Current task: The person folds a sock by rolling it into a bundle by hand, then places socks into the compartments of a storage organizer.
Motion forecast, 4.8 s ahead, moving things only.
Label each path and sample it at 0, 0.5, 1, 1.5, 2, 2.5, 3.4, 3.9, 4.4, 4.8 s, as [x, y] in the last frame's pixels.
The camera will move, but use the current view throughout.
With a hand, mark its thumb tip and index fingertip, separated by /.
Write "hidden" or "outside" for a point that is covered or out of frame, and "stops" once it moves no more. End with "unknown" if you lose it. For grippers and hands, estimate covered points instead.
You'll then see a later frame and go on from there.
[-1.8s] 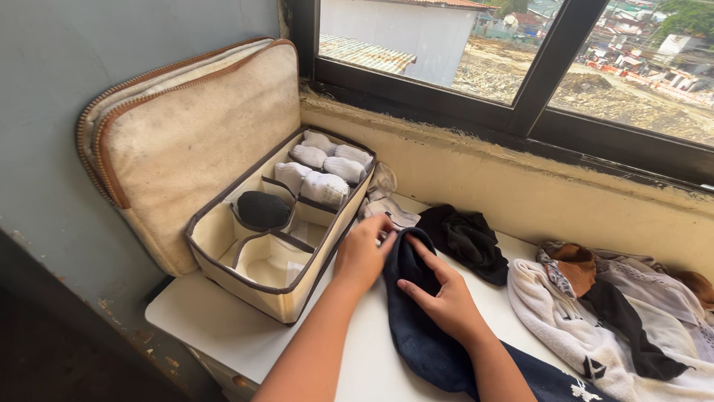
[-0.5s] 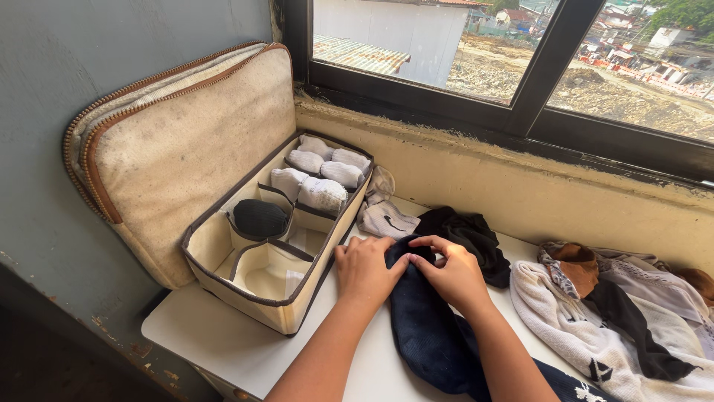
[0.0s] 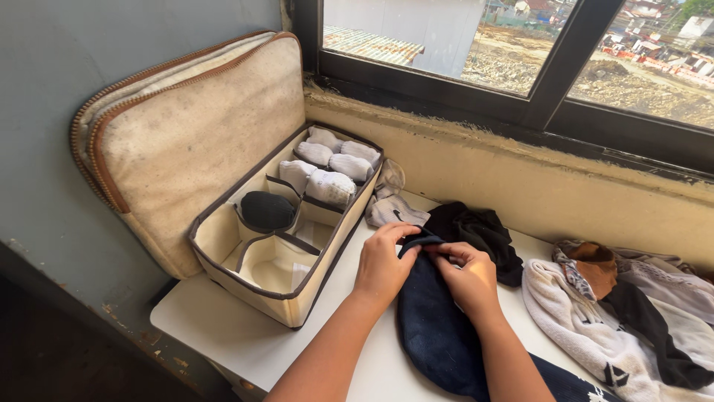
pair of long navy socks: [444, 341] [447, 344] [448, 347] [468, 341] [472, 344] [434, 341] stops
left hand: [419, 247]/[419, 228] [414, 243]/[412, 215] [411, 252]/[421, 236] [377, 208]/[370, 204] [397, 226]/[386, 217] [403, 223]/[406, 218] [418, 240]/[404, 235] [410, 252]/[408, 241] [426, 243]/[423, 226] [407, 241]/[429, 221]
right hand: [435, 255]/[431, 244] [439, 260]/[436, 259] [435, 267]/[423, 264] [396, 276]/[393, 244] [400, 272]/[401, 234] [425, 249]/[443, 246] [437, 252]/[452, 239] [435, 257]/[444, 258] [434, 254]/[444, 233] [441, 246]/[441, 241]

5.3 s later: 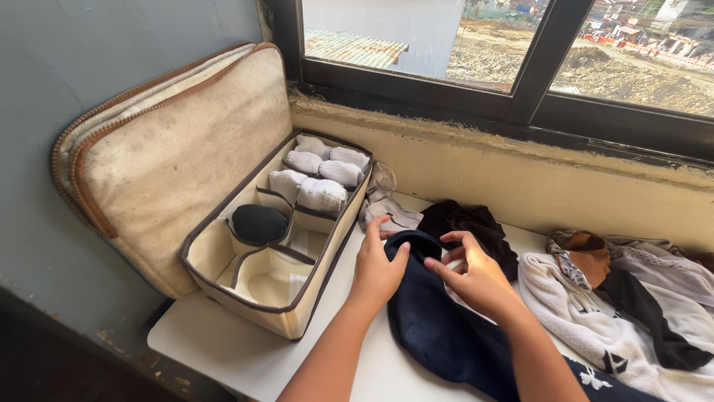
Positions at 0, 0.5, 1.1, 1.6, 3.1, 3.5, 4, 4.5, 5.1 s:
pair of long navy socks: [448, 333] [459, 337] [496, 358] [504, 377] [560, 397] [556, 392] [546, 394] [530, 377] [545, 386]
left hand: [407, 242]/[385, 210] [410, 299]/[386, 288] [424, 289]/[408, 289] [411, 309]/[397, 289] [392, 278]/[386, 261] [395, 283]/[386, 272] [435, 299]/[449, 270] [473, 312]/[464, 267] [517, 329]/[507, 289]
right hand: [428, 264]/[444, 239] [425, 278]/[428, 252] [469, 321]/[484, 318] [458, 331]/[481, 314] [429, 350]/[435, 333] [438, 321]/[442, 323] [441, 364]/[437, 330] outside/[564, 386] outside

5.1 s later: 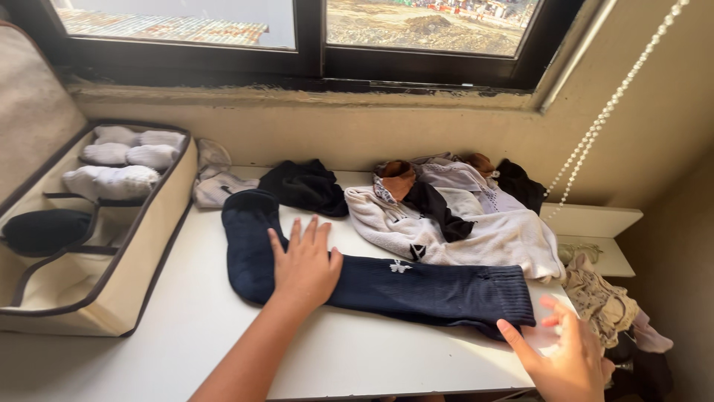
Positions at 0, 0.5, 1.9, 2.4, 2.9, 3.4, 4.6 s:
pair of long navy socks: [363, 285] [361, 283] [336, 275] [330, 273] [372, 282] [376, 291] [312, 282]
left hand: [333, 250]/[323, 222] [331, 249]/[324, 219] [421, 300]/[448, 278] [419, 305]/[437, 268] [371, 258]/[369, 222] [358, 264]/[351, 229] [260, 208]/[254, 202]
right hand: [501, 325]/[548, 296] [527, 319]/[531, 301] [527, 271]/[504, 259] [513, 304]/[514, 261] [381, 301]/[385, 259] [481, 314]/[476, 275] [274, 227]/[272, 219]

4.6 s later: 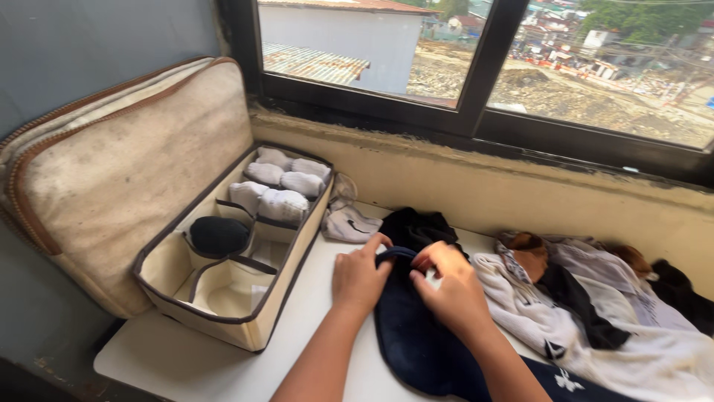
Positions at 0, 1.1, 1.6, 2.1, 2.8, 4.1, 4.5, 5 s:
pair of long navy socks: [435, 352] [431, 334] [432, 322] [430, 325] [429, 317] [430, 320] [434, 314] [435, 322]
left hand: [394, 256]/[387, 248] [405, 251]/[412, 241] [387, 246]/[405, 233] [404, 248]/[403, 244] [393, 248]/[412, 248] [403, 261]/[417, 262] [416, 264]/[405, 241] [416, 274]/[403, 252]
right hand: [405, 281]/[403, 270] [418, 269]/[412, 241] [435, 259]/[422, 237] [428, 264]/[416, 245] [447, 261]/[423, 250] [438, 265]/[428, 264] [425, 273]/[424, 244] [416, 279]/[416, 253]

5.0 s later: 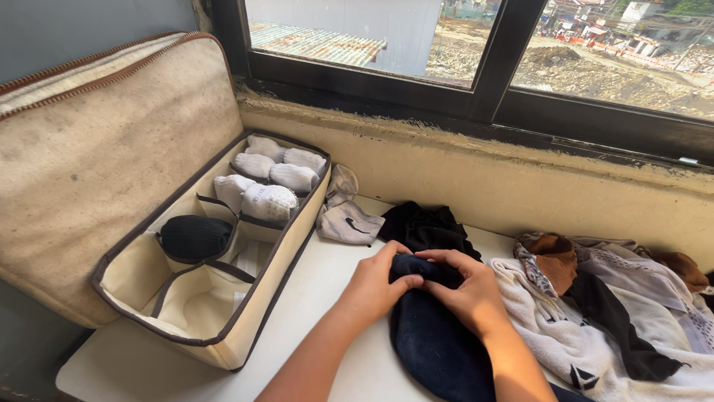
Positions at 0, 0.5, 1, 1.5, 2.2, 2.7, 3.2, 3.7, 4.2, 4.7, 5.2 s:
pair of long navy socks: [441, 337] [439, 334] [444, 330] [456, 335] [457, 333] [458, 326] [458, 321] [455, 311] [456, 306] [450, 307] [458, 307]
left hand: [420, 281]/[406, 255] [416, 281]/[411, 252] [419, 272]/[425, 256] [419, 269]/[438, 250] [424, 290]/[427, 263] [443, 272]/[424, 257] [423, 282]/[431, 257] [430, 275]/[425, 275] [430, 273]/[416, 287] [420, 250]/[413, 273] [424, 256]/[418, 248]
right hand: [421, 287]/[421, 257] [435, 259]/[440, 241] [436, 276]/[433, 258] [440, 281]/[430, 269] [438, 294]/[433, 264] [449, 279]/[444, 263] [442, 280]/[438, 246] [429, 280]/[437, 246] [437, 261]/[446, 239] [432, 279]/[435, 241] [455, 276]/[452, 255]

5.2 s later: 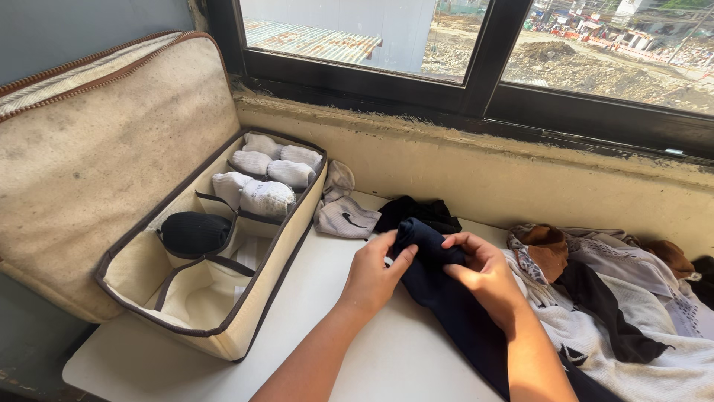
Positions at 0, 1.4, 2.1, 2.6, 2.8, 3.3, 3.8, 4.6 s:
pair of long navy socks: [448, 296] [422, 283] [422, 270] [426, 270] [424, 270] [435, 265] [435, 268] [420, 279]
left hand: [415, 247]/[409, 240] [407, 237]/[400, 230] [402, 233]/[404, 205] [411, 235]/[390, 223] [404, 228]/[390, 224] [417, 239]/[406, 210] [417, 266]/[418, 255] [417, 247]/[418, 223]
right hand: [446, 267]/[443, 245] [414, 251]/[409, 222] [431, 233]/[421, 215] [422, 245]/[424, 232] [414, 250]/[417, 231] [435, 248]/[433, 220] [442, 241]/[439, 219] [437, 246]/[441, 229]

